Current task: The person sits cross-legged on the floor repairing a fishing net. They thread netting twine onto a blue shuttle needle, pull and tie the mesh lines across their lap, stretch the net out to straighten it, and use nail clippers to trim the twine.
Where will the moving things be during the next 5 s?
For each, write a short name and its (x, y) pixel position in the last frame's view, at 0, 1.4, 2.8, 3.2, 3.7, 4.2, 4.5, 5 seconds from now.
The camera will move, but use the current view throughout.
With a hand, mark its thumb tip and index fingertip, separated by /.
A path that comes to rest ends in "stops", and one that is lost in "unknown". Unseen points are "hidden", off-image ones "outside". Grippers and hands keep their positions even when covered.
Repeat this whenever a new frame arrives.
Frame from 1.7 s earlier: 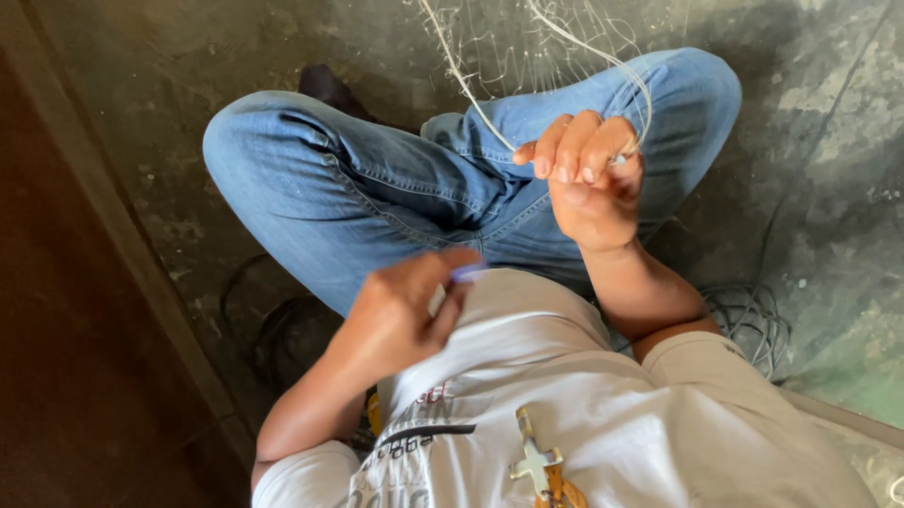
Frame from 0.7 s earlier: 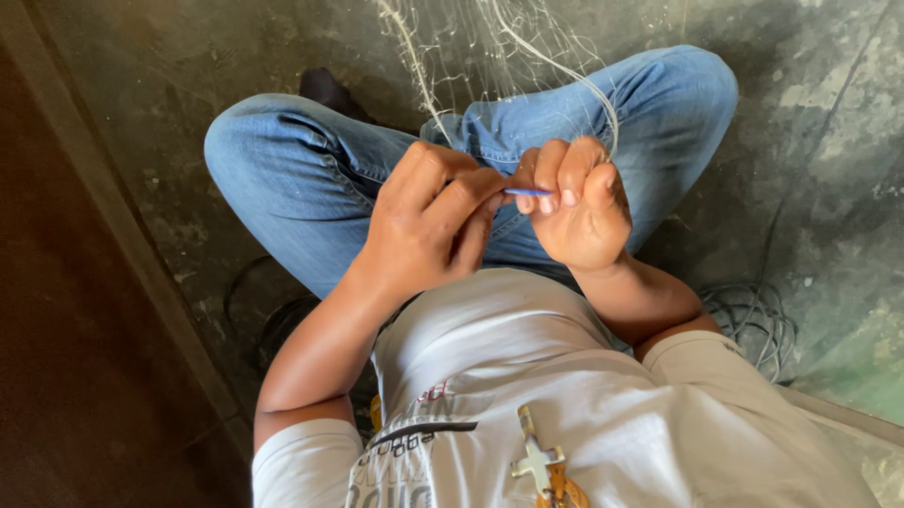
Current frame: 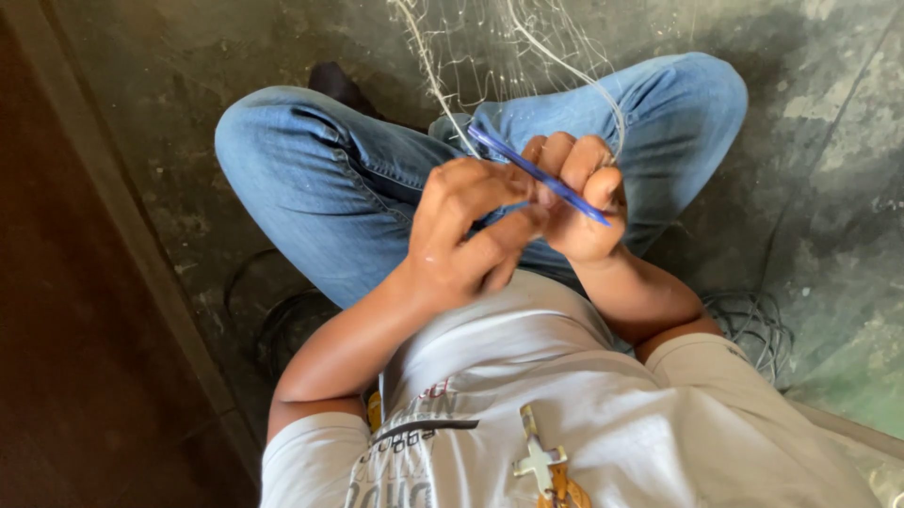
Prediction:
blue netting shuttle needle: (538, 174) (488, 276) (539, 430) (539, 430) (539, 430) (539, 430) (550, 396) (487, 170)
white fishing net: (508, 68) (528, 66) (536, 52) (527, 45) (434, 62) (474, 73) (476, 65) (480, 65)
left hand: (530, 241)/(549, 224) (520, 275)/(542, 268) (432, 353)/(423, 340) (393, 325)/(386, 310) (390, 170)/(401, 122) (366, 150)/(365, 126) (550, 492)/(565, 490) (455, 184)/(470, 171)
right hand: (610, 179)/(573, 198) (608, 196)/(591, 196) (663, 109)/(621, 147) (649, 86)/(612, 127) (551, 142)/(533, 173) (552, 142)/(541, 134) (542, 164)/(547, 153) (557, 181)/(552, 171)

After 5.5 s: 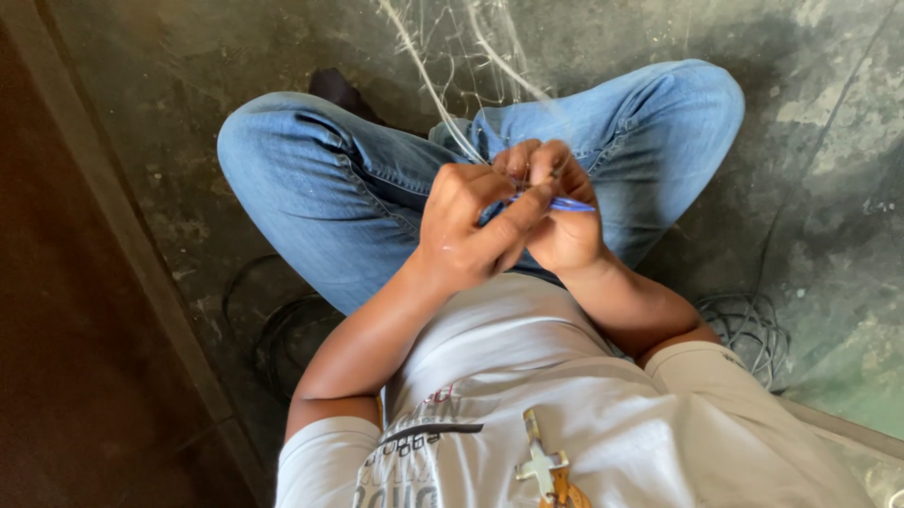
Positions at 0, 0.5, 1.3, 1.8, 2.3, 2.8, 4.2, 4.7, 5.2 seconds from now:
blue netting shuttle needle: (544, 202) (593, 358) (483, 158) (498, 187) (542, 305) (425, 328) (465, 307) (504, 328) (465, 217)
white fishing net: (477, 73) (527, 74) (509, 80) (498, 81) (513, 82) (520, 84) (534, 85) (552, 89) (553, 85)
left hand: (535, 218)/(548, 194) (574, 353)/(593, 344) (467, 158)/(474, 155) (488, 184)/(492, 182) (534, 304)/(549, 296) (445, 336)/(453, 326) (498, 288)/(521, 290) (555, 315)/(578, 304) (494, 213)/(520, 188)
right hand: (544, 184)/(543, 186) (582, 172)/(581, 166) (573, 172)/(573, 165) (565, 171)/(565, 165) (562, 170)/(562, 162) (559, 159)/(564, 152) (578, 176)/(583, 163) (521, 208)/(551, 190) (582, 169)/(569, 187)

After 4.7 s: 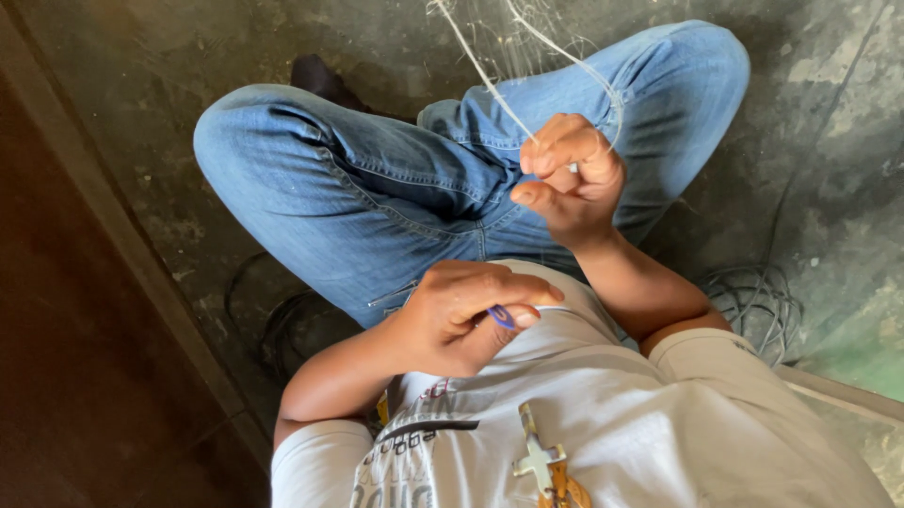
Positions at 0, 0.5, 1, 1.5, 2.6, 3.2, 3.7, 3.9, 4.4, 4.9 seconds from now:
blue netting shuttle needle: (500, 316) (456, 203) (496, 173) (502, 179) (469, 267) (492, 246) (475, 188) (481, 178) (477, 175) (504, 194)
white fishing net: (534, 63) (535, 58) (505, 60) (496, 63) (545, 51) (525, 49) (498, 62) (504, 63) (490, 63) (467, 64)
left hand: (541, 309)/(565, 296) (475, 202)/(501, 174) (492, 175)/(501, 162) (497, 193)/(500, 176) (463, 263)/(495, 243) (505, 241)/(530, 226) (464, 202)/(474, 193) (470, 187)/(480, 181) (476, 179)/(469, 164) (496, 196)/(500, 174)
right hand: (508, 193)/(539, 172) (570, 148)/(558, 168) (558, 156)/(543, 181) (553, 155)/(538, 181) (593, 105)/(583, 115) (585, 120)/(565, 126) (593, 126)/(574, 133) (593, 133)/(574, 141) (594, 136)/(572, 141) (552, 186)/(544, 178)

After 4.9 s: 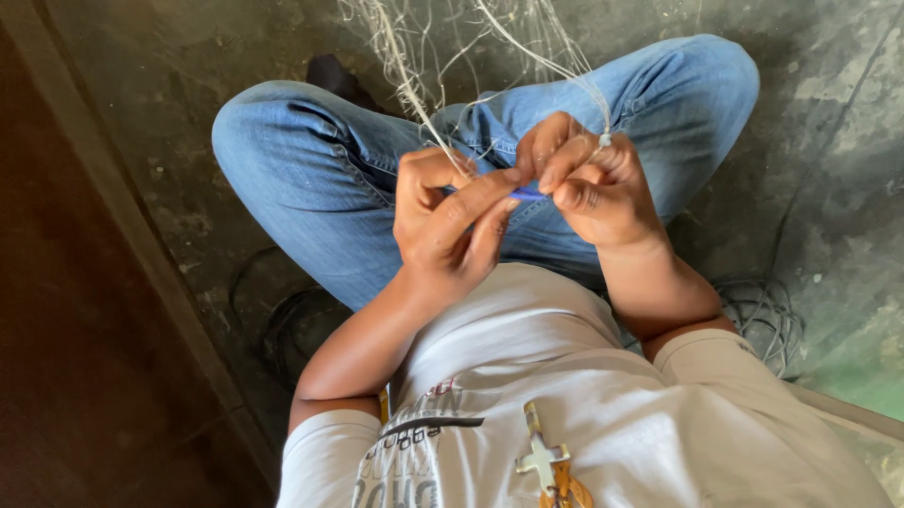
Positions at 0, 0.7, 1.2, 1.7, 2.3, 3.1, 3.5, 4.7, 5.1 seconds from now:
blue netting shuttle needle: (520, 195) (535, 202) (547, 208) (543, 389) (603, 340) (540, 261) (464, 464) (522, 267) (538, 302)
white fishing net: (487, 68) (539, 61) (531, 58) (545, 41) (522, 50) (503, 53) (528, 64) (503, 66) (553, 60)
left hand: (511, 196)/(516, 176) (498, 146)/(500, 132) (535, 203)/(553, 202) (546, 372)/(547, 376) (565, 337)/(589, 325) (531, 275)/(545, 237) (481, 412)/(490, 408) (536, 273)/(542, 268) (545, 310)/(554, 304)
right hand: (565, 191)/(556, 182) (615, 170)/(601, 168) (619, 166)/(595, 173) (622, 137)/(601, 142) (604, 205)/(591, 170) (607, 185)/(578, 188) (617, 151)/(595, 169) (590, 175)/(578, 168) (583, 165)/(616, 156)

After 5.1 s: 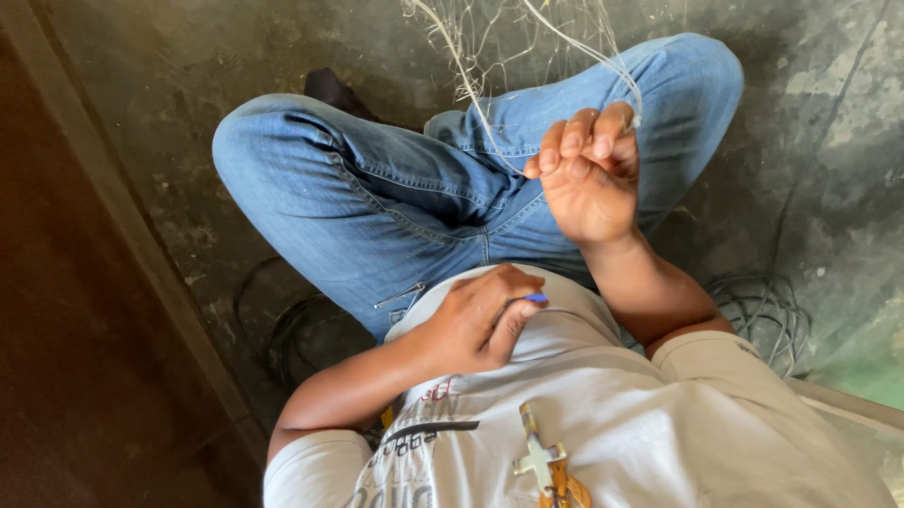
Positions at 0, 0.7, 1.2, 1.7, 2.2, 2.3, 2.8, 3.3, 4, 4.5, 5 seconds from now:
blue netting shuttle needle: (530, 298) (523, 235) (522, 179) (286, 300) (472, 234) (499, 261) (550, 277) (502, 188) (281, 370) (505, 236) (510, 184)
white fishing net: (537, 63) (525, 53) (495, 54) (512, 58) (523, 65) (520, 64) (546, 60) (519, 59) (542, 54) (515, 60) (511, 62)
left hand: (536, 306)/(546, 300) (525, 235)/(529, 227) (513, 198)/(511, 172) (330, 285)/(327, 269) (454, 216)/(461, 217) (481, 234)/(481, 242) (525, 272)/(551, 235) (481, 192)/(489, 178) (329, 364)/(311, 343) (508, 231)/(515, 233) (499, 197)/(504, 179)
right hand: (571, 164)/(602, 154) (575, 158)/(598, 154) (555, 180)/(574, 166) (564, 155)/(579, 148) (540, 167)/(582, 159) (531, 174)/(576, 170) (538, 175)/(583, 188) (553, 181)/(584, 185) (592, 132)/(603, 119) (586, 148)/(600, 143) (582, 175)/(603, 157)

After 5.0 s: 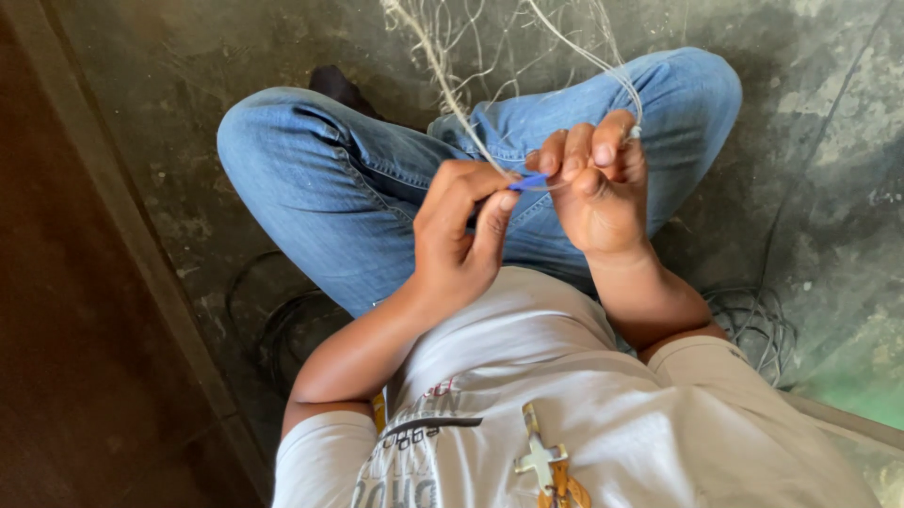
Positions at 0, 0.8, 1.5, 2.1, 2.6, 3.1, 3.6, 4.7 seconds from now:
blue netting shuttle needle: (520, 185) (510, 214) (450, 176) (458, 197) (421, 187) (508, 182) (482, 322) (512, 181)
white fishing net: (523, 68) (486, 70) (485, 69) (493, 76) (528, 72) (518, 68) (542, 72) (538, 78)
left hand: (509, 197)/(514, 180) (515, 244)/(525, 236) (435, 180)/(448, 171) (448, 196)/(458, 192) (418, 187)/(428, 172) (498, 192)/(497, 164) (495, 337)/(495, 348) (493, 191)/(502, 175)
right hand: (589, 180)/(608, 163) (589, 175)/(572, 183) (619, 119)/(598, 130) (592, 145)/(578, 139) (596, 148)/(579, 147) (595, 160)/(575, 173) (621, 152)/(599, 166) (635, 183)/(583, 181)

